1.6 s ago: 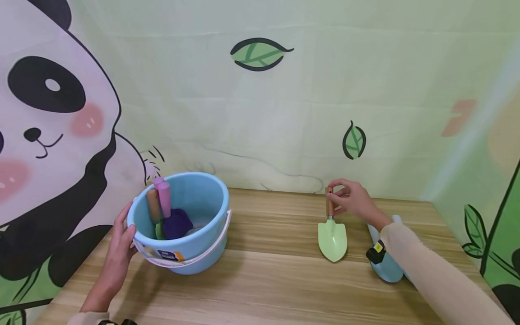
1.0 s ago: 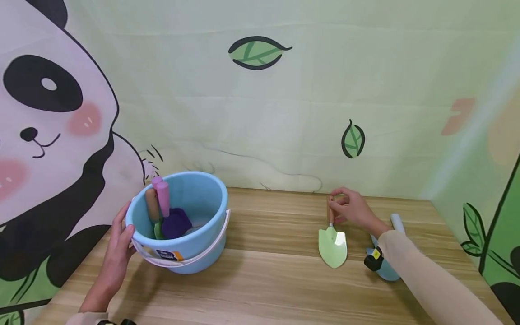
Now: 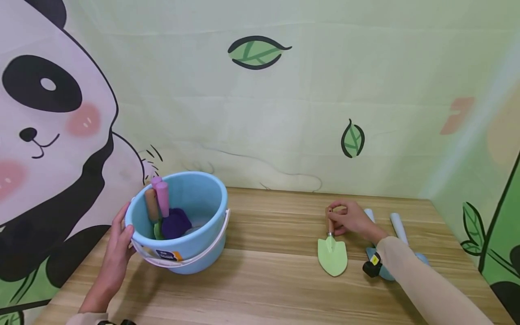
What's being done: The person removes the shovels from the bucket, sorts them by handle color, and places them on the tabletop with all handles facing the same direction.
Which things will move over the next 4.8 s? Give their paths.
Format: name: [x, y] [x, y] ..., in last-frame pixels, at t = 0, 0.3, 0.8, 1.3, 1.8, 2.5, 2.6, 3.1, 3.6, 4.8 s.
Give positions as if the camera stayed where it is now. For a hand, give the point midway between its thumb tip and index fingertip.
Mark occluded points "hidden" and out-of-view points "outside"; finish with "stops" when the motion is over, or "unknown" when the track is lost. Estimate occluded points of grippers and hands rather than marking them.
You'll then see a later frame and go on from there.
right hand: [319, 208] [319, 208] [319, 208] [318, 208] [319, 204] [317, 196] [316, 194] [310, 188] [301, 176] [270, 159]

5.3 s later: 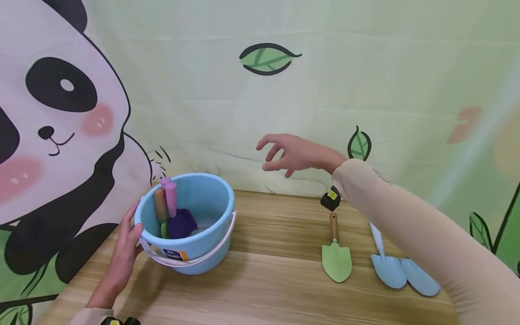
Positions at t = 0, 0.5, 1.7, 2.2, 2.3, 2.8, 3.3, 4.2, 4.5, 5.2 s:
right hand: [258, 161] [233, 162] [175, 184] [158, 196] [158, 198] [157, 197] [158, 199] [156, 205] stops

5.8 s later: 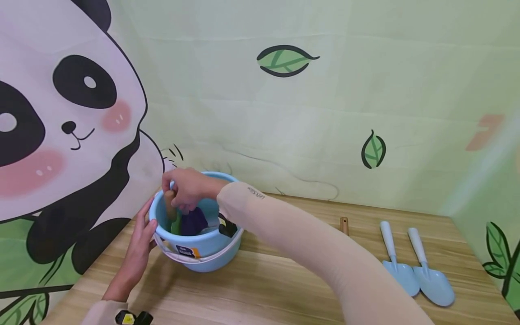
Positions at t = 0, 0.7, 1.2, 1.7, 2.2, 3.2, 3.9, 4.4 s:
green shovel with wooden handle: [175, 221] [173, 212] [170, 200] [174, 187] [181, 177] [208, 164] [244, 151] [266, 152]
right hand: [174, 197] [171, 187] [169, 172] [175, 160] [180, 145] [209, 131] [246, 120] [266, 122]

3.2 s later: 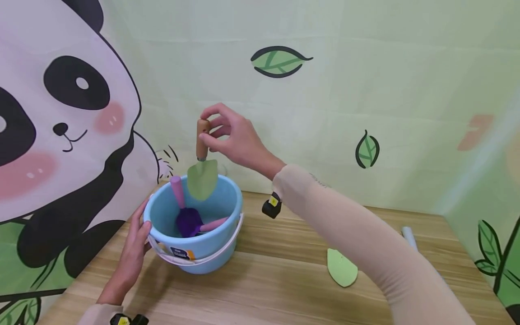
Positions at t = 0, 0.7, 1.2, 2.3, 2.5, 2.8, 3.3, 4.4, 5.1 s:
green shovel with wooden handle: [202, 164] [239, 152] [262, 152] [300, 172] [303, 175] [307, 181] [313, 196] [316, 229] [315, 242]
right hand: [203, 132] [240, 120] [261, 122] [299, 144] [301, 148] [305, 154] [310, 165] [310, 195] [308, 208]

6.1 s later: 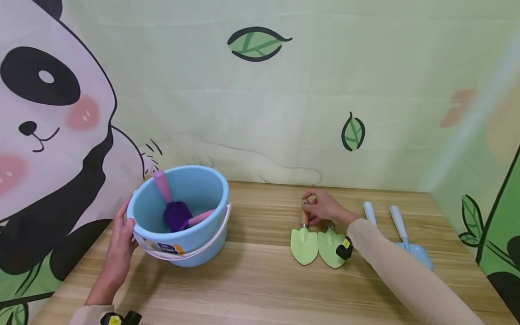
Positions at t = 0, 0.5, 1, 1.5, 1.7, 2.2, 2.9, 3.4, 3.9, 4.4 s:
right hand: [296, 200] [296, 199] [301, 192] [302, 186] [299, 184] [292, 176] [274, 171] [251, 167] [228, 163] [203, 165]

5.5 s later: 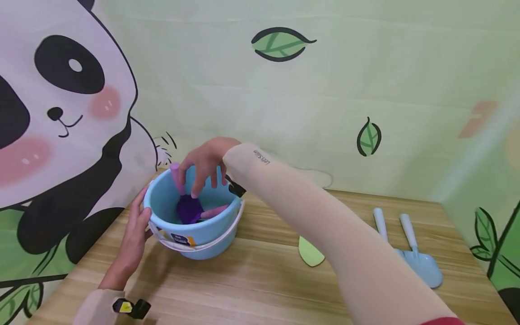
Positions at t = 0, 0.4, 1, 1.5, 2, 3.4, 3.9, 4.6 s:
purple shovel with pink handle: [201, 216] [201, 216] [201, 216] [201, 216] [202, 216] [210, 195] [199, 176] [214, 146]
right hand: [191, 189] [191, 199] [199, 208] [203, 210] [211, 210] [208, 175] [202, 152] [210, 112]

